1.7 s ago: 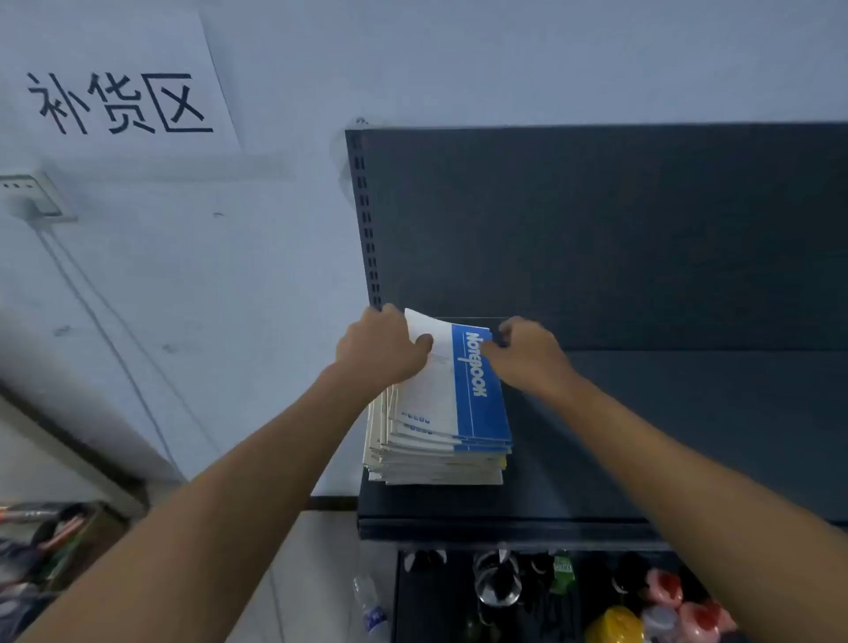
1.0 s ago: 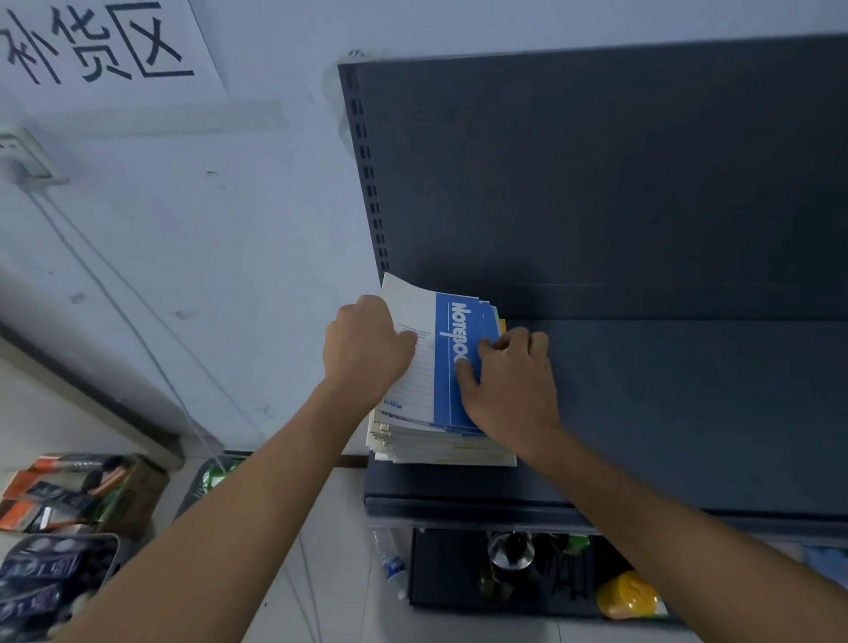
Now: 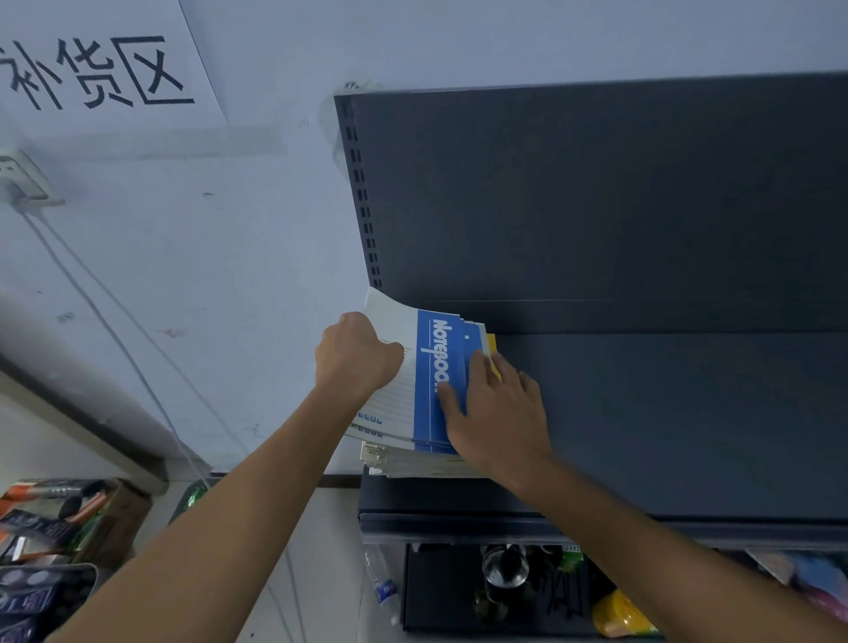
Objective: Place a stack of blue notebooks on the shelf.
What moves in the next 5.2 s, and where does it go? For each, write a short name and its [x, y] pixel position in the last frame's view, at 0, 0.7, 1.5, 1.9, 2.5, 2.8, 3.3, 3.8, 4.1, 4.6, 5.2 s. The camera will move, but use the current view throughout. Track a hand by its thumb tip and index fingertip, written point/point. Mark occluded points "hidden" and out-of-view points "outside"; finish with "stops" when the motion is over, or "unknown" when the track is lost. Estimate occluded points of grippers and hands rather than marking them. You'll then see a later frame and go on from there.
stack of blue notebooks: [411, 377] [389, 367] [439, 360] [563, 386] outside outside outside outside outside outside outside
left hand: [391, 338]/[371, 343] [367, 323]/[361, 331] [415, 314]/[415, 315] [526, 337]/[503, 327] outside outside outside outside outside outside outside
right hand: [443, 380]/[471, 357] [460, 374]/[468, 353] [478, 336]/[496, 332] [596, 358]/[596, 367] outside outside outside outside outside outside outside

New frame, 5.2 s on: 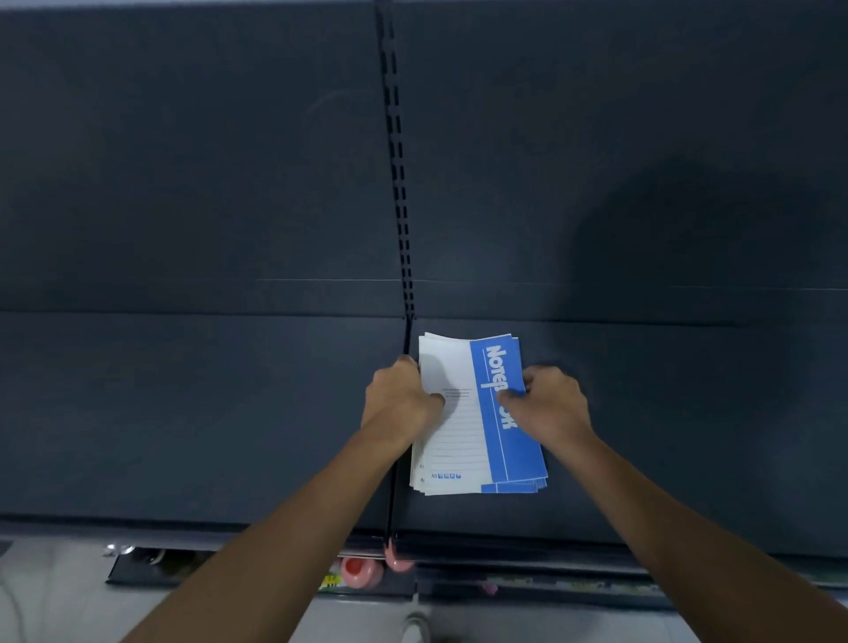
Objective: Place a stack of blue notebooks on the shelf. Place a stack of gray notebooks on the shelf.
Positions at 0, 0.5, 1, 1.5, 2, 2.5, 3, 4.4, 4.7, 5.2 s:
stack of blue notebooks: [474, 414] [471, 415] [462, 400] stops
left hand: [432, 397]/[421, 381] [387, 380]/[381, 363] [145, 405]/[150, 383] outside outside outside outside outside outside outside
right hand: [508, 393]/[522, 405] [495, 367]/[509, 365] [234, 384]/[234, 361] outside outside outside outside outside outside outside

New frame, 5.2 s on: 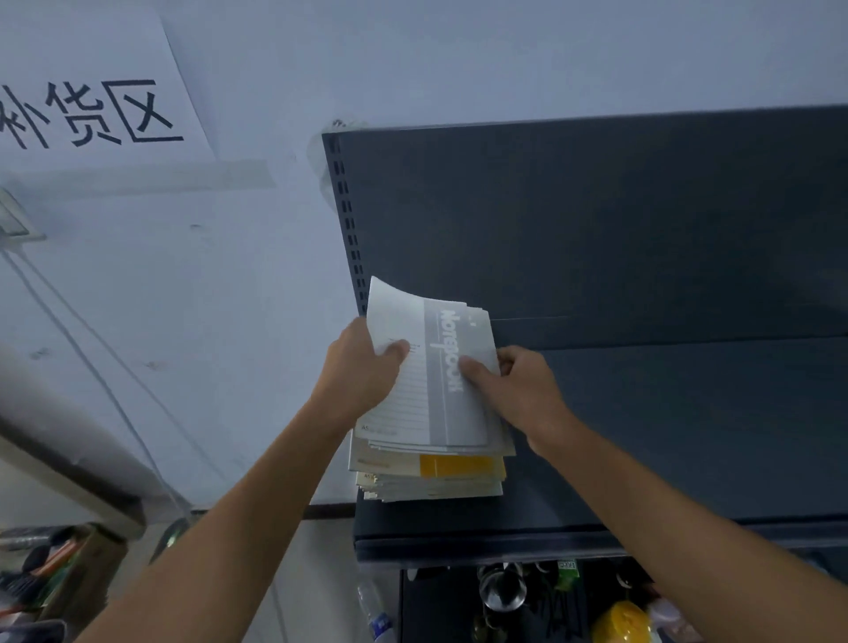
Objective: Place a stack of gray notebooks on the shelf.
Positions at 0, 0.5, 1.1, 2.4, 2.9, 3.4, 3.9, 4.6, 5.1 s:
stack of gray notebooks: [428, 373] [547, 400] outside outside outside outside outside outside outside
left hand: [403, 334]/[391, 329] [509, 359]/[493, 353] [788, 403]/[757, 394] outside outside outside outside outside outside
right hand: [462, 354]/[477, 358] [582, 389]/[586, 389] outside outside outside outside outside outside outside

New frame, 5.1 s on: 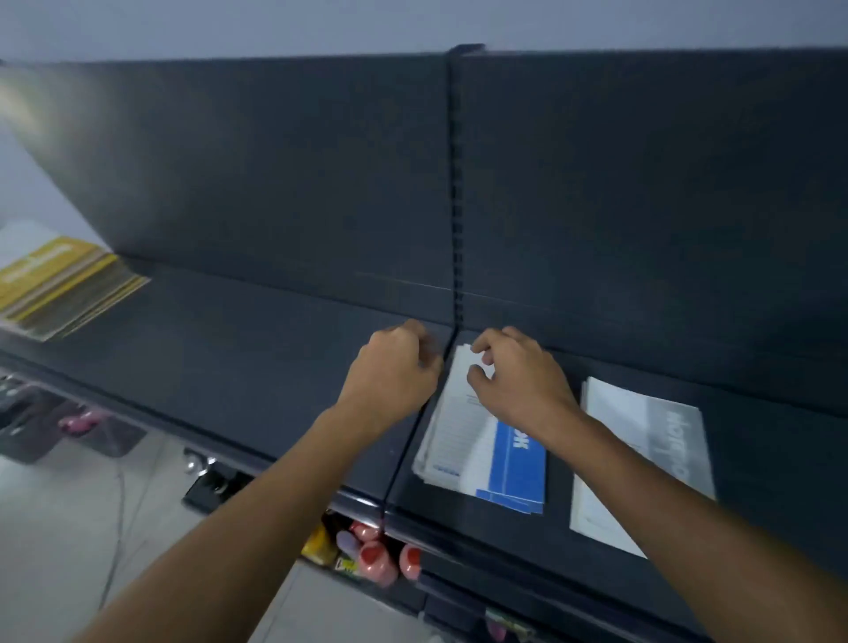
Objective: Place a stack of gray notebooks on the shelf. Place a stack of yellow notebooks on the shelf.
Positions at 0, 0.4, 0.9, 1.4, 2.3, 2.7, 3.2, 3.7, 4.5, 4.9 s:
stack of yellow notebooks: [33, 262] [33, 262] [33, 262] [33, 262] [30, 271] [44, 275] [44, 277] [26, 264] [62, 282] [108, 319]
left hand: [433, 352]/[428, 347] [172, 363]/[177, 359] outside outside outside [4, 237]/outside [11, 245]/outside outside [23, 240]/[24, 241] [78, 272]/[80, 268]
right hand: [474, 360]/[473, 345] [227, 354]/[227, 345] [0, 363]/[3, 355] outside [38, 261]/[48, 255] [36, 269]/[67, 262] [28, 268]/[42, 285] [23, 263]/[26, 282] [49, 266]/[55, 267] [93, 304]/[97, 306]

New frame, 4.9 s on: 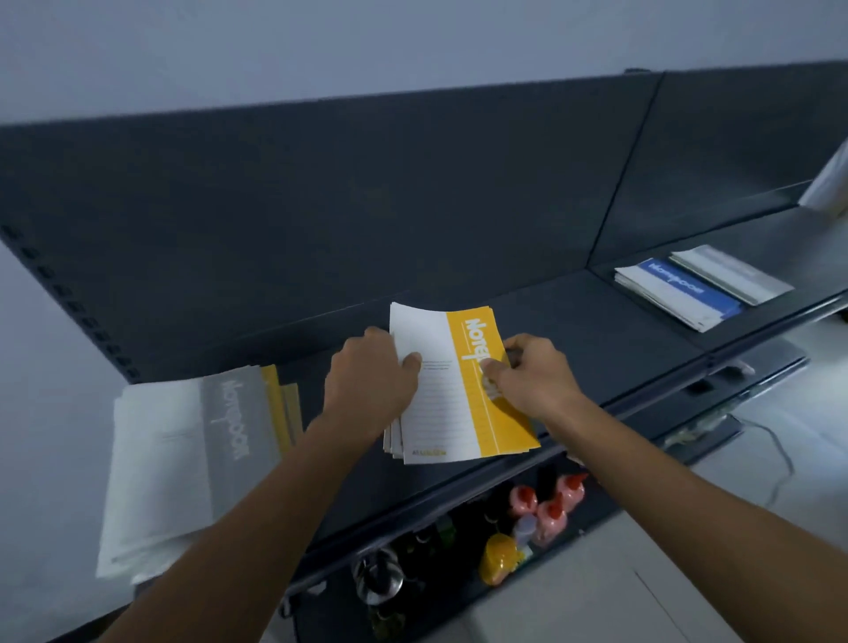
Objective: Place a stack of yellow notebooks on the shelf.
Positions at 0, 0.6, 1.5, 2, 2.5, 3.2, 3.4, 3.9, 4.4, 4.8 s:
stack of yellow notebooks: [457, 384] [723, 342] [842, 288] outside outside [820, 242] [815, 242] [809, 242] stops
left hand: [414, 349]/[386, 354] [676, 309]/[647, 310] [801, 266]/[775, 260] outside outside/[835, 244] [779, 244]/[757, 248] [770, 247]/[752, 248] [763, 248]/[746, 252] [755, 234]/[739, 238] [745, 250]/[726, 254]
right hand: [484, 357]/[489, 356] [740, 326]/[745, 328] outside outside outside [804, 238]/[806, 239] [796, 239]/[799, 241] [785, 244]/[796, 243] [770, 235]/[755, 229] [745, 249]/[730, 248]

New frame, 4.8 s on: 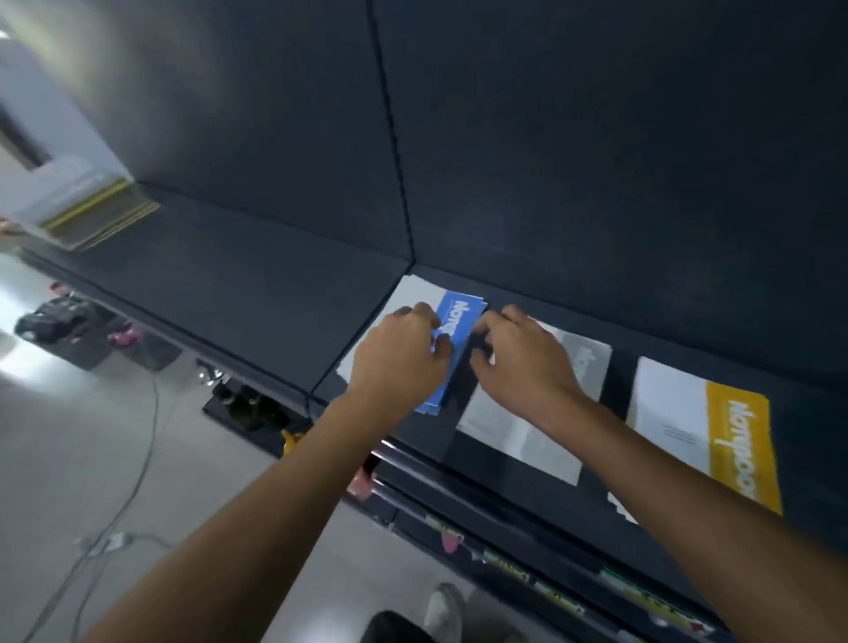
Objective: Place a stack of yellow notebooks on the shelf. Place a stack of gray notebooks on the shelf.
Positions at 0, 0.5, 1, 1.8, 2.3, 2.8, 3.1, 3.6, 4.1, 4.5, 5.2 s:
stack of gray notebooks: [60, 190] [60, 190] [60, 190] [60, 190] [60, 190] [57, 189] [49, 188] [36, 184] [41, 175] [71, 199] [121, 279]
left hand: [442, 330]/[434, 321] [134, 321]/[142, 306] outside outside [5, 161]/[14, 166] [42, 168]/[43, 171] [34, 169]/[27, 170] [23, 165]/[15, 165] [27, 152]/[34, 152] [65, 175]/[67, 170] [116, 248]/[118, 225]
right hand: [480, 342]/[477, 328] [195, 319]/[198, 307] [30, 293]/[34, 282] [28, 213]/[30, 209] [59, 191]/[68, 188] [69, 192]/[72, 202] [59, 193]/[65, 203] [55, 193]/[54, 203] [39, 162]/[68, 177] [72, 192]/[76, 196] [126, 283]/[122, 293]

